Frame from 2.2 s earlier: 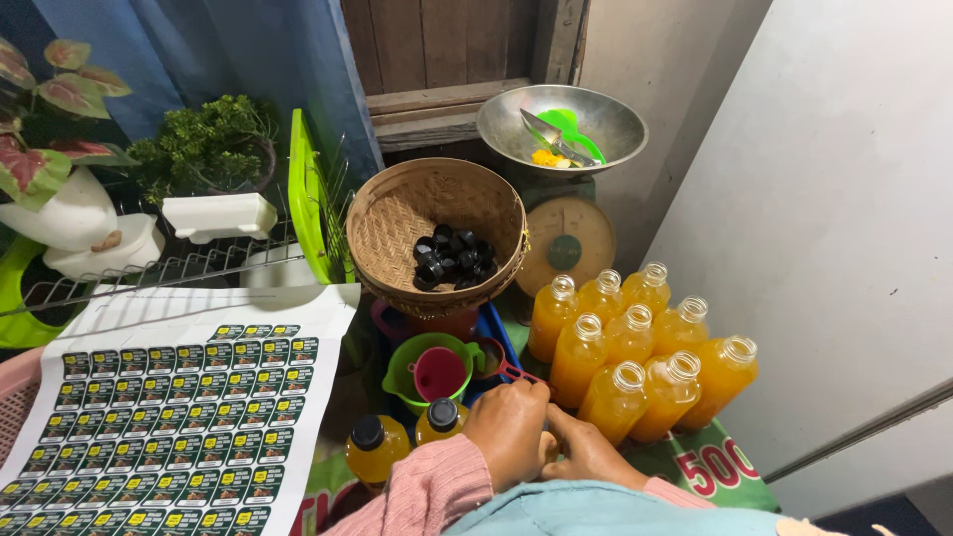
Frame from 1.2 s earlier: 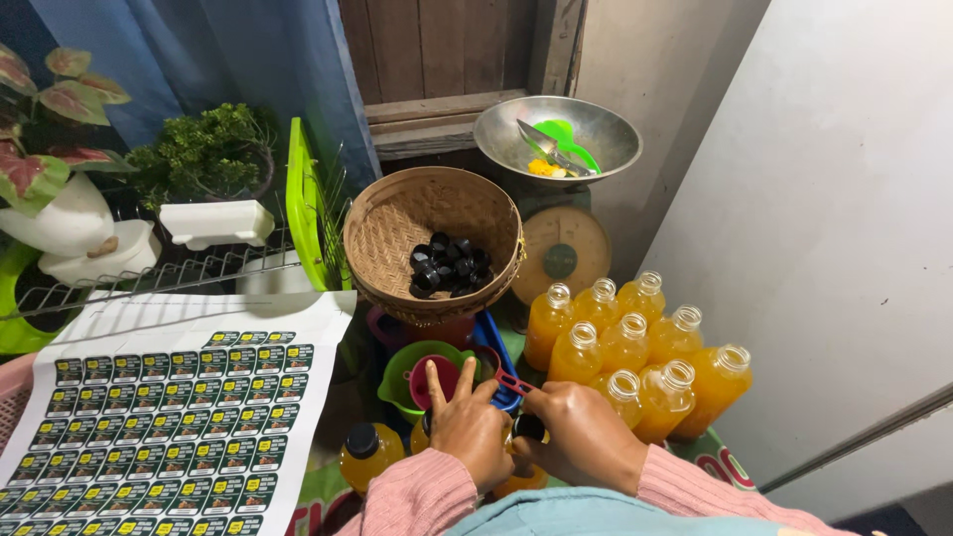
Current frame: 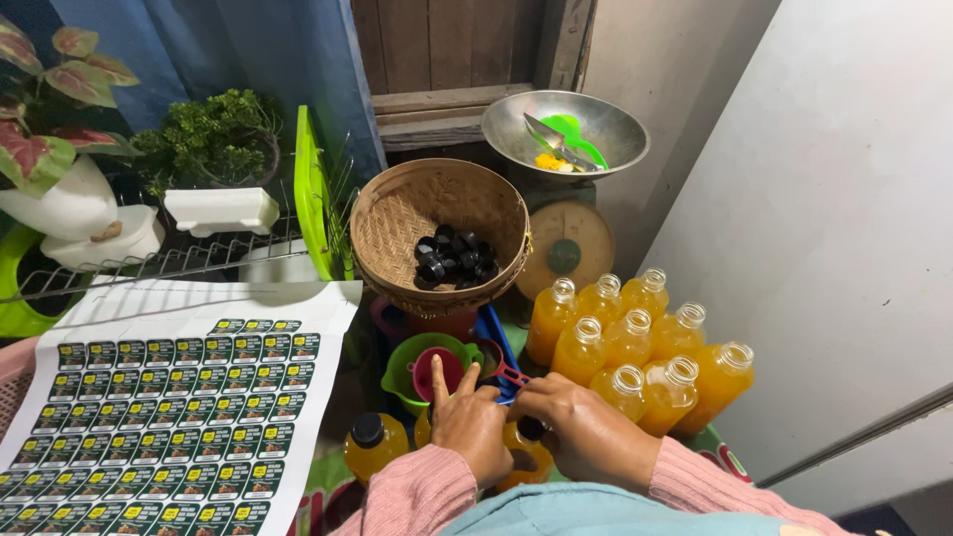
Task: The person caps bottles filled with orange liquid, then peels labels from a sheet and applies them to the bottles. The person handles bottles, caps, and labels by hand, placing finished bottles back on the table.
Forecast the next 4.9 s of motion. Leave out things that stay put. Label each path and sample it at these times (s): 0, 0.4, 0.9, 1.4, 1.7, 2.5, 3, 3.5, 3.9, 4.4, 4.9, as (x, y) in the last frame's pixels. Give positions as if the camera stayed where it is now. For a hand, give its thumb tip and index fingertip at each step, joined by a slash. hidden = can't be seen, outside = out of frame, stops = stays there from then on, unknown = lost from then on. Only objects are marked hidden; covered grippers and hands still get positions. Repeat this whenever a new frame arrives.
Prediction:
left hand: (531, 466)/(508, 416) (530, 468)/(506, 425) (532, 471)/(509, 429) (527, 465)/(505, 429) (527, 468)/(509, 433) (487, 438)/(456, 353) (472, 429)/(441, 352) (476, 429)/(445, 356) (481, 432)/(448, 360) (480, 435)/(449, 361) (512, 483)/(499, 430)
right hand: (544, 441)/(510, 418) (536, 442)/(509, 413) (547, 444)/(514, 420) (527, 449)/(520, 412) (510, 446)/(540, 418) (542, 452)/(519, 397) (532, 460)/(525, 400) (537, 461)/(519, 409) (533, 455)/(514, 411) (526, 458)/(520, 414) (525, 453)/(530, 417)

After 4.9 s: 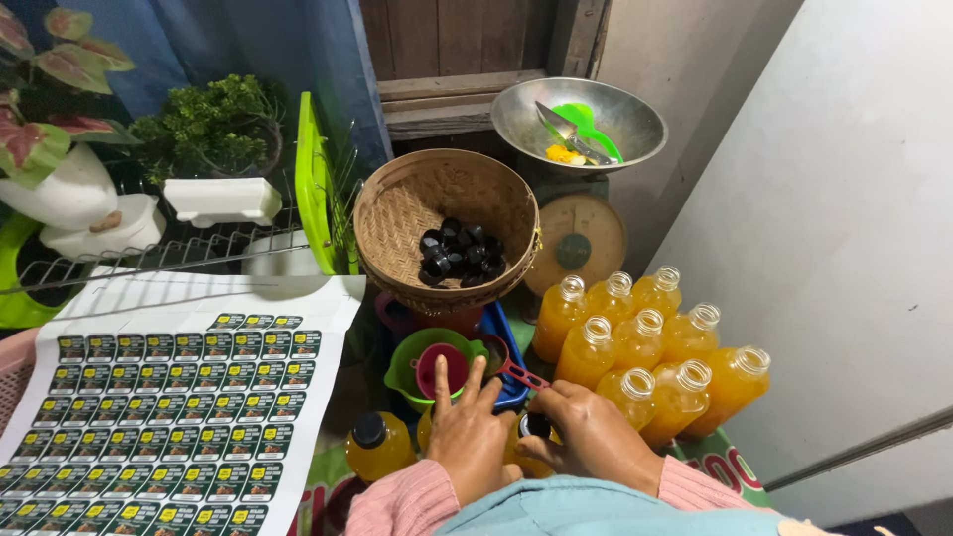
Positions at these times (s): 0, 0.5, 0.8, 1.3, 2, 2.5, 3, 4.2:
left hand: (517, 478)/(505, 423) (520, 459)/(513, 425) (508, 456)/(515, 423) (514, 461)/(504, 400) (506, 467)/(499, 440) (510, 438)/(479, 360) (465, 397)/(432, 323) (504, 464)/(504, 434)
right hand: (531, 448)/(536, 412) (532, 448)/(523, 396) (530, 441)/(519, 408) (530, 447)/(531, 394) (531, 449)/(519, 415) (532, 453)/(522, 418) (543, 455)/(517, 409) (540, 453)/(529, 416)

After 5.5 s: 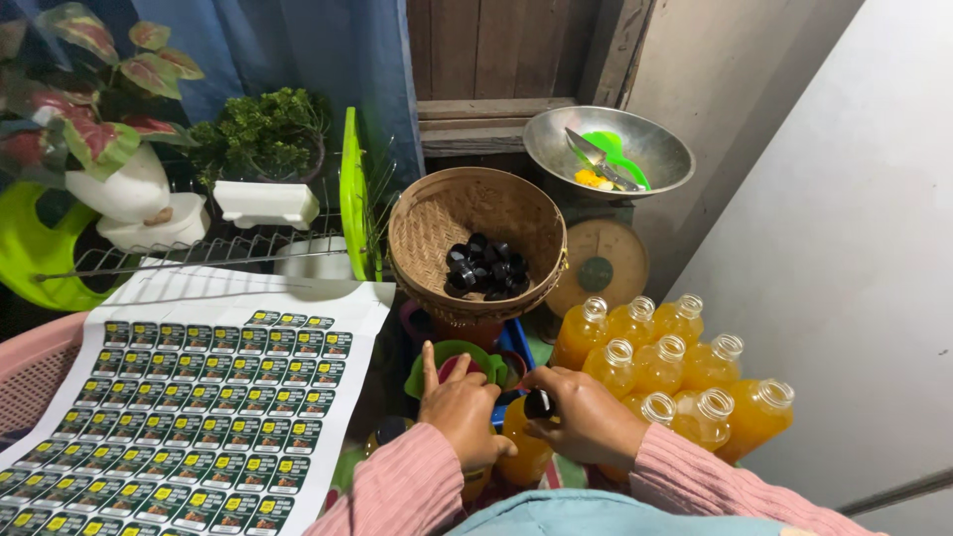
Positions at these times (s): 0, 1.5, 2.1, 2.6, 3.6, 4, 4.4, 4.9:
bottle of orange drink: (526, 441) (527, 445) (530, 438) (534, 436) (642, 424) (606, 440) (571, 481) (549, 483)
black bottle cap: (539, 404) (538, 403) (537, 402) (525, 387) (629, 289) (612, 366) (562, 426) (546, 437)
left hand: (513, 453)/(490, 400) (525, 438)/(506, 416) (518, 421)/(505, 385) (533, 409)/(536, 388) (673, 314)/(639, 298) (643, 394)/(627, 360) (574, 449)/(573, 421) (549, 456)/(557, 431)
right hand: (528, 429)/(525, 390) (531, 426)/(532, 388) (590, 398)/(582, 373) (613, 415)/(612, 384) (665, 313)/(589, 335) (613, 458)/(600, 354) (591, 479)/(566, 415) (589, 503)/(567, 445)

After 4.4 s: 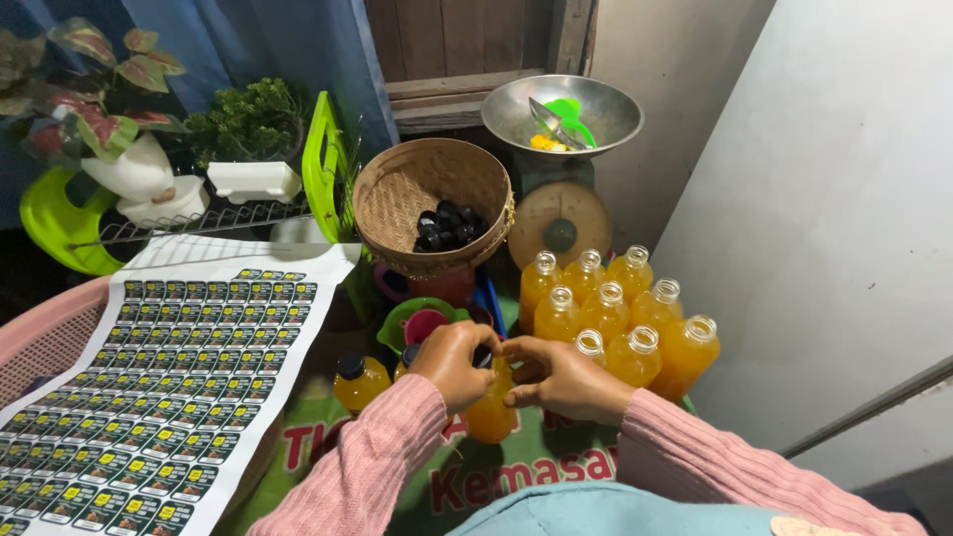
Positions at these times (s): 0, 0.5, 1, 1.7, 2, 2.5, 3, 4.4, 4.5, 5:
bottle of orange drink: (488, 402) (480, 410) (473, 396) (477, 395) (476, 394) (413, 401) stops
black bottle cap: (482, 356) (478, 370) (470, 360) (475, 358) (466, 349) (449, 354) (430, 359) stops
sheet of printed labels: (186, 365) (186, 365) (186, 365) (186, 365) (186, 365) (186, 365) (186, 365) (186, 365) (118, 409) (141, 399)
left hand: (492, 375)/(494, 352) (480, 386)/(490, 366) (471, 373)/(482, 357) (480, 367)/(488, 352) (468, 352)/(464, 320) (351, 361)/(312, 299) (154, 442)/(103, 368) outside outside (25, 526)/(6, 523)
right hand: (507, 401)/(495, 351) (507, 422)/(497, 378) (504, 411)/(493, 368) (503, 399)/(492, 370) (490, 375)/(479, 351) (366, 372)/(357, 300) (156, 446)/(157, 358) outside/(102, 507) outside/(66, 515) outside/(31, 493)

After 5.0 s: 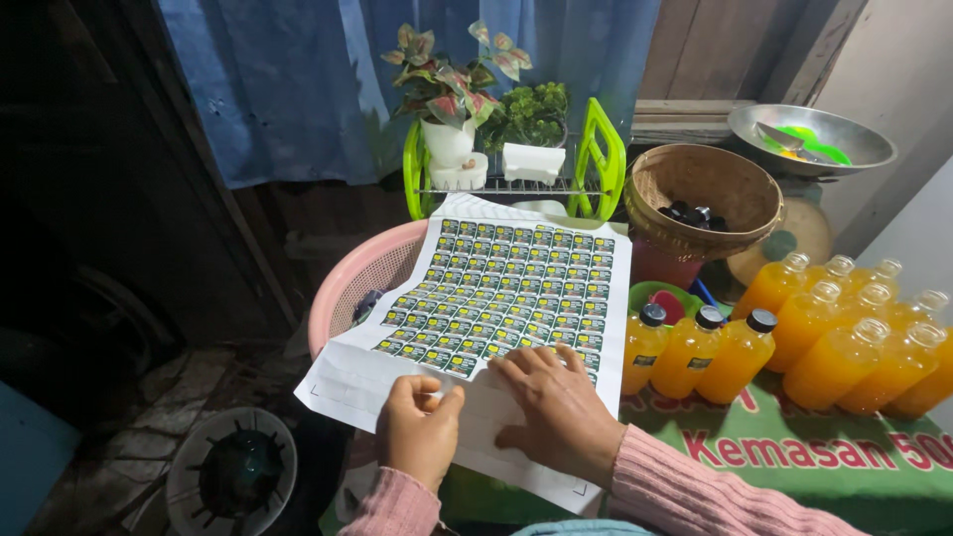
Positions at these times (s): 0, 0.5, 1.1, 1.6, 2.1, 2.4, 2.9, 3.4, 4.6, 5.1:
sheet of printed labels: (488, 320) (484, 305) (494, 295) (498, 287) (506, 276) stops
left hand: (461, 390)/(435, 388) (479, 375)/(478, 395) (482, 339)/(509, 339) (505, 342)/(533, 351) (529, 346)/(544, 358) (532, 347)/(541, 363) (535, 347)/(535, 362) (527, 354)/(532, 360) (511, 345)/(525, 362) (515, 345)/(528, 363)
right hand: (498, 445)/(491, 359) (523, 374)/(525, 372) (541, 401)/(541, 362) (541, 367)/(540, 355) (539, 364)/(542, 361) (544, 370)/(538, 357) (550, 358)/(542, 364) (549, 366)/(533, 371) (514, 374)/(523, 374) (528, 367)/(529, 374)

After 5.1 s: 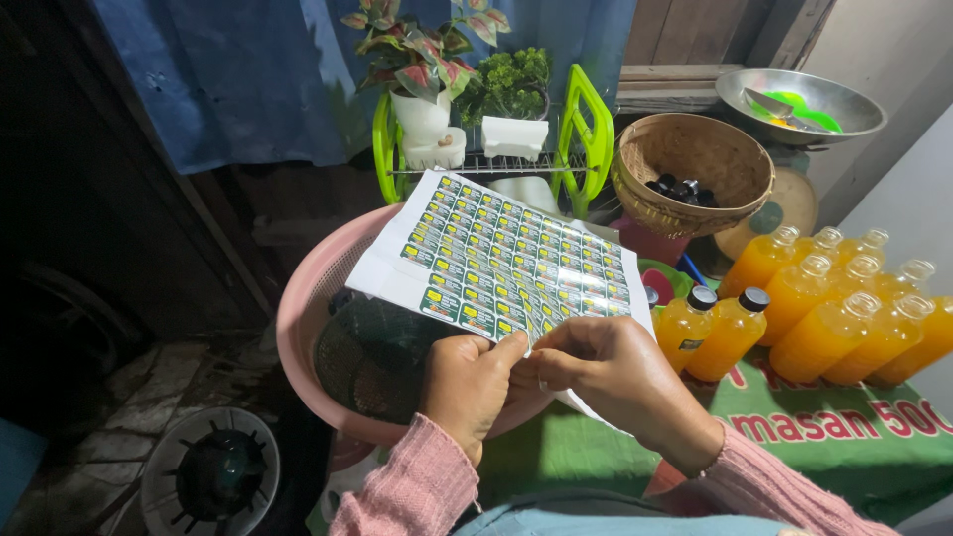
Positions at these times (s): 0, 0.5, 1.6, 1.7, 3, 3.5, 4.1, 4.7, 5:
bottle of orange drink: (728, 335) (728, 335) (728, 335) (728, 335) (728, 335) (756, 321) (741, 352) (743, 358) (812, 300)
black bottle cap: (753, 298) (753, 298) (753, 298) (753, 298) hidden (756, 278) (752, 298) (749, 314) (808, 233)
sheet of printed labels: (509, 268) (509, 270) (499, 289) stops
small green and yellow label: hidden hidden (545, 310) (540, 300) (839, 290) (952, 267) (933, 265) (918, 255) (925, 211)
left hand: (521, 336)/(533, 354) (515, 336)/(528, 359) (496, 286)/(532, 322) (495, 277)/(535, 316) (776, 276)/(804, 313) (791, 290)/(771, 280) (759, 330)/(757, 311) (757, 317)/(764, 307) (844, 250)/(847, 223)
right hand: (536, 358)/(536, 365) (546, 349)/(539, 365) (558, 315)/(558, 304) (546, 319)/(545, 305) (883, 296)/(857, 301) outside outside/(939, 279) (943, 274)/(921, 268) (935, 266)/(903, 227)

